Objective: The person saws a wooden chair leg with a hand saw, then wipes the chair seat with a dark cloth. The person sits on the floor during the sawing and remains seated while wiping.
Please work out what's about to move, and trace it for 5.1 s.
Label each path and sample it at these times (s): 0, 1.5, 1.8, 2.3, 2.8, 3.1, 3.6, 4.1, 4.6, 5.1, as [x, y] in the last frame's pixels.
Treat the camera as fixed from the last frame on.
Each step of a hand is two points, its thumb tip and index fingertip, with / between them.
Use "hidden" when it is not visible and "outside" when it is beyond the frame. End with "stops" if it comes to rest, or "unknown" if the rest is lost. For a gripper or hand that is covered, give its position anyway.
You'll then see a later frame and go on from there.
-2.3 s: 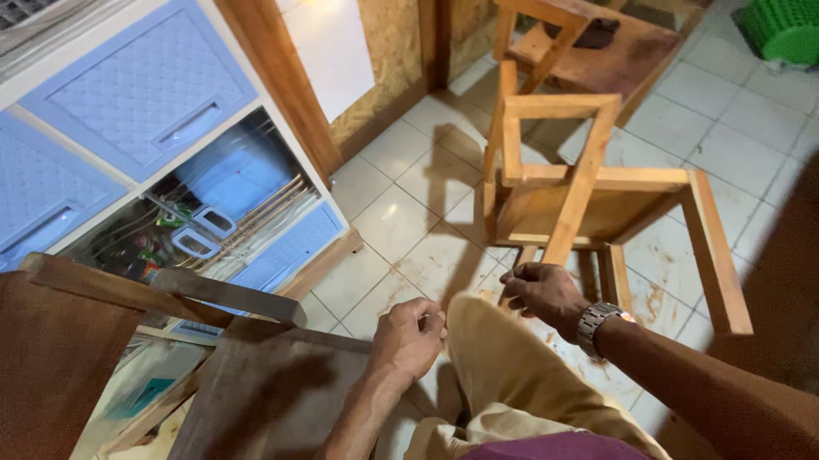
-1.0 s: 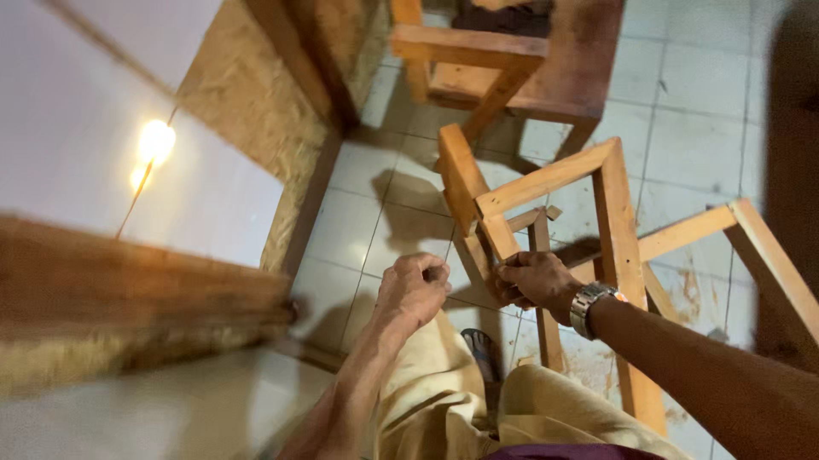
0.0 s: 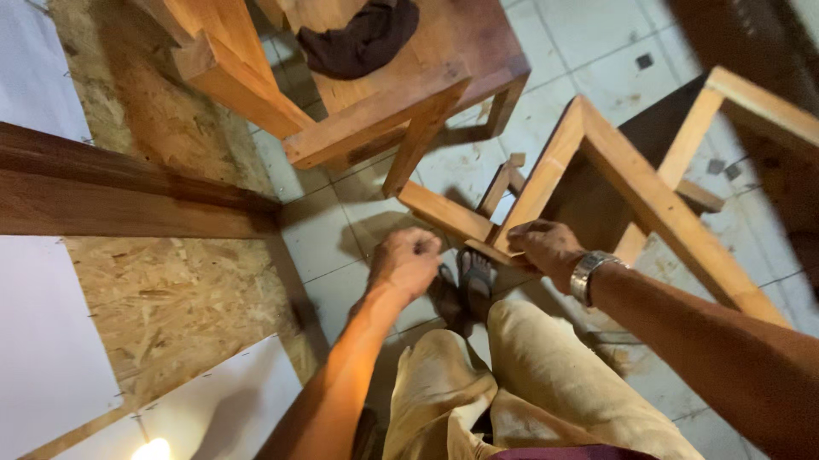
light wooden armchair: [621, 198] [597, 194] [606, 203] [607, 235] [642, 317] [703, 347] outside outside outside outside
left hand: [438, 242]/[435, 244] [493, 156]/[487, 164] [473, 183]/[467, 186] [422, 182]/[440, 214] [498, 257]/[501, 262] [586, 276]/[583, 269] outside/[737, 417] outside outside unknown
right hand: [513, 230]/[511, 234] [531, 196]/[537, 198] [569, 200]/[572, 199] [611, 245]/[608, 244] [707, 380]/[695, 378] [765, 430]/[750, 426] outside outside outside unknown

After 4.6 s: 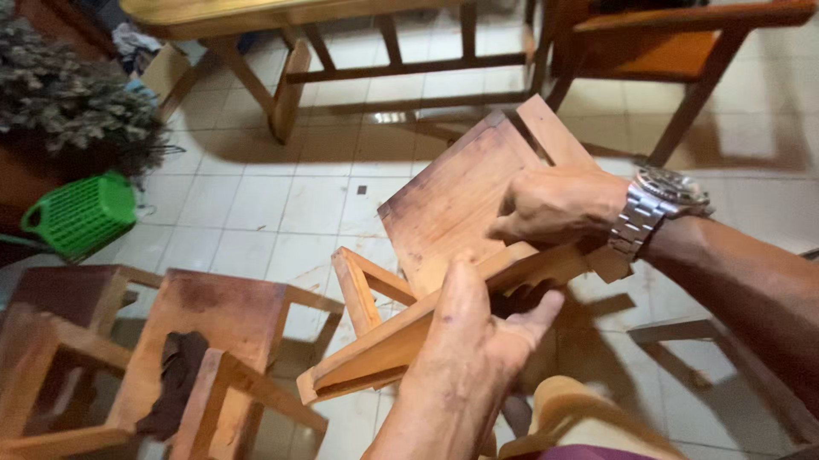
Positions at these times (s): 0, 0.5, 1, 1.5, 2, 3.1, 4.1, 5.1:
light wooden armchair: [467, 243] [445, 303] [420, 281] [428, 267] [414, 262] [420, 263] [409, 268] [400, 262]
left hand: [463, 248]/[492, 249] [454, 214]/[480, 220] [447, 248]/[461, 234] [418, 301]/[427, 294] [414, 322]/[419, 312] [440, 341]/[434, 313] [444, 353]/[426, 322] [441, 337]/[427, 312]
right hand: [481, 226]/[515, 240] [470, 182]/[497, 226] [463, 173]/[481, 230] [497, 154]/[501, 204] [511, 234]/[515, 279] [459, 275]/[482, 308] [456, 293]/[470, 298] [453, 286]/[462, 295]

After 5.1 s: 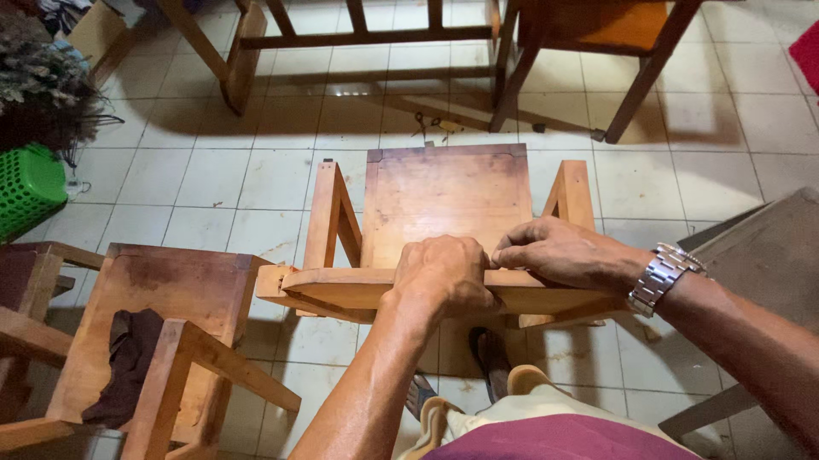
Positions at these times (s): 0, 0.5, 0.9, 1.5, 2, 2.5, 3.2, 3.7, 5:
light wooden armchair: [442, 233] [440, 233] [445, 230] [447, 231] [450, 224] [444, 227] [475, 263] stops
dark brown cloth: [128, 365] [128, 365] [128, 365] [128, 365] [128, 365] [128, 365] [128, 365] [128, 365] [190, 345]
left hand: [491, 309]/[469, 286] [494, 311]/[475, 286] [492, 313]/[456, 282] [444, 303]/[435, 282] [444, 301]/[440, 278] [428, 306]/[428, 264] [179, 337]/[186, 328] [149, 352]/[138, 352] [234, 370]/[231, 373]
right hand: [497, 257]/[499, 269] [495, 258]/[502, 271] [472, 249]/[482, 259] [462, 250]/[476, 266] [455, 247]/[465, 266] [413, 247]/[423, 264] [182, 317]/[206, 326] [133, 351]/[143, 344] [214, 323]/[224, 320]

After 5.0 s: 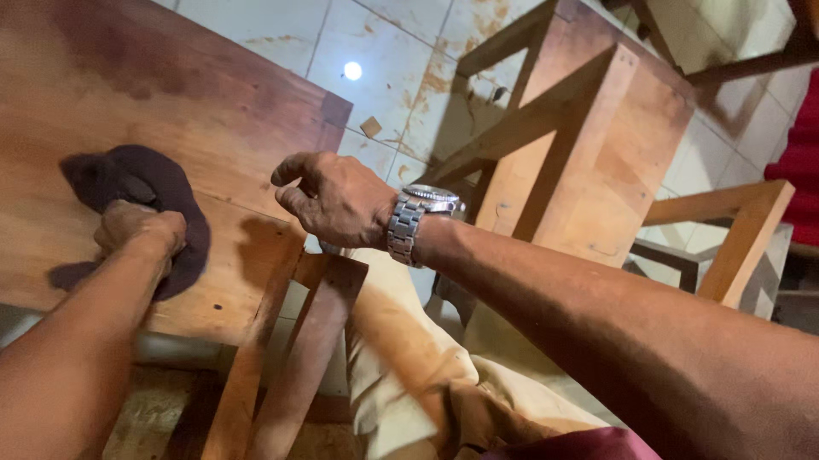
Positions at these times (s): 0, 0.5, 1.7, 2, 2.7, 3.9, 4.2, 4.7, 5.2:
dark brown cloth: [147, 204] [304, 126] [525, 107] [477, 61] [657, 321] [764, 388] [811, 400] [720, 365] [797, 385]
left hand: [182, 223]/[166, 223] [255, 96]/[261, 97] [516, 90]/[514, 67] [448, 80]/[458, 36] [646, 321]/[624, 290] [751, 394]/[722, 370] [799, 406]/[770, 386] [741, 395]/[701, 353] [796, 406]/[755, 361]
right hand: [287, 195]/[285, 179] [427, 225]/[414, 204] [538, 200]/[537, 180] [510, 154]/[515, 134] [668, 285]/[639, 275] [750, 377]/[712, 361] [808, 400]/[754, 379] [700, 356]/[657, 341] [788, 380]/[736, 353]

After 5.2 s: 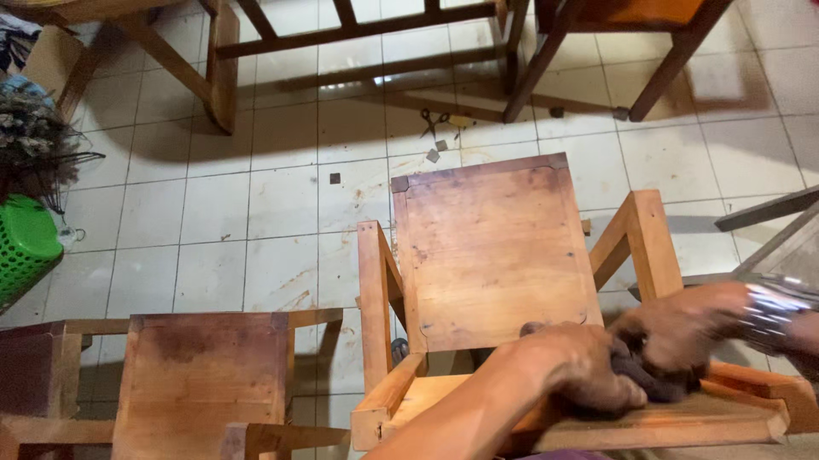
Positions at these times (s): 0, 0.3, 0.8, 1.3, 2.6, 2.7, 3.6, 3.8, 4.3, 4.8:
dark brown cloth: [640, 374] [459, 389] [472, 358] [500, 364] [348, 313] [352, 290] [394, 259] [393, 247] [410, 245] [419, 244]
left hand: [631, 404]/[609, 361] [462, 409]/[468, 388] [460, 387]/[466, 361] [482, 377]/[500, 365] [335, 318]/[353, 304] [338, 296]/[355, 282] [372, 270]/[399, 259] [374, 251]/[397, 241] [395, 247]/[415, 238] [404, 244]/[422, 234]
right hand: [641, 371]/[605, 359] [490, 371]/[504, 386] [475, 366]/[470, 364] [516, 367]/[507, 362] [356, 315]/[358, 300] [354, 301]/[358, 275] [384, 281]/[399, 273] [383, 266]/[402, 257] [403, 259]/[421, 250] [411, 254]/[435, 251]

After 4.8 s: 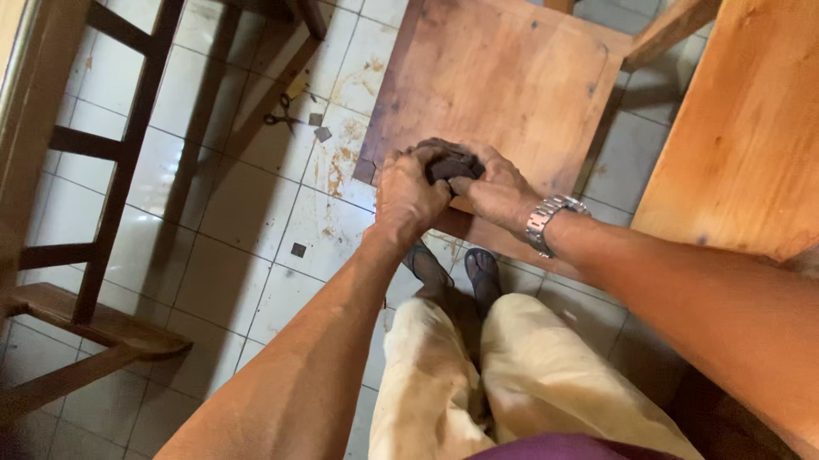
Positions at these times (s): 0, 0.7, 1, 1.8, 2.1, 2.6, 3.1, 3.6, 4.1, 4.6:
dark brown cloth: [448, 164] [439, 143] [398, 106] [410, 100] [376, 117] [337, 167] [402, 116] [273, 138] [414, 97] [249, 79]
left hand: [441, 184]/[441, 149] [428, 148]/[430, 124] [394, 121]/[386, 100] [394, 120]/[398, 98] [395, 147]/[393, 131] [336, 200]/[328, 186] [394, 144]/[392, 125] [295, 161]/[278, 154] [389, 98]/[376, 81] [264, 112]/[242, 90]
right hand: [456, 184]/[464, 149] [456, 153]/[455, 124] [435, 138]/[456, 157] [408, 144]/[411, 127] [392, 138]/[397, 130] [379, 137]/[394, 138] [371, 156]/[380, 156] [387, 156]/[395, 151] [366, 151]/[370, 143] [391, 164]/[396, 160]

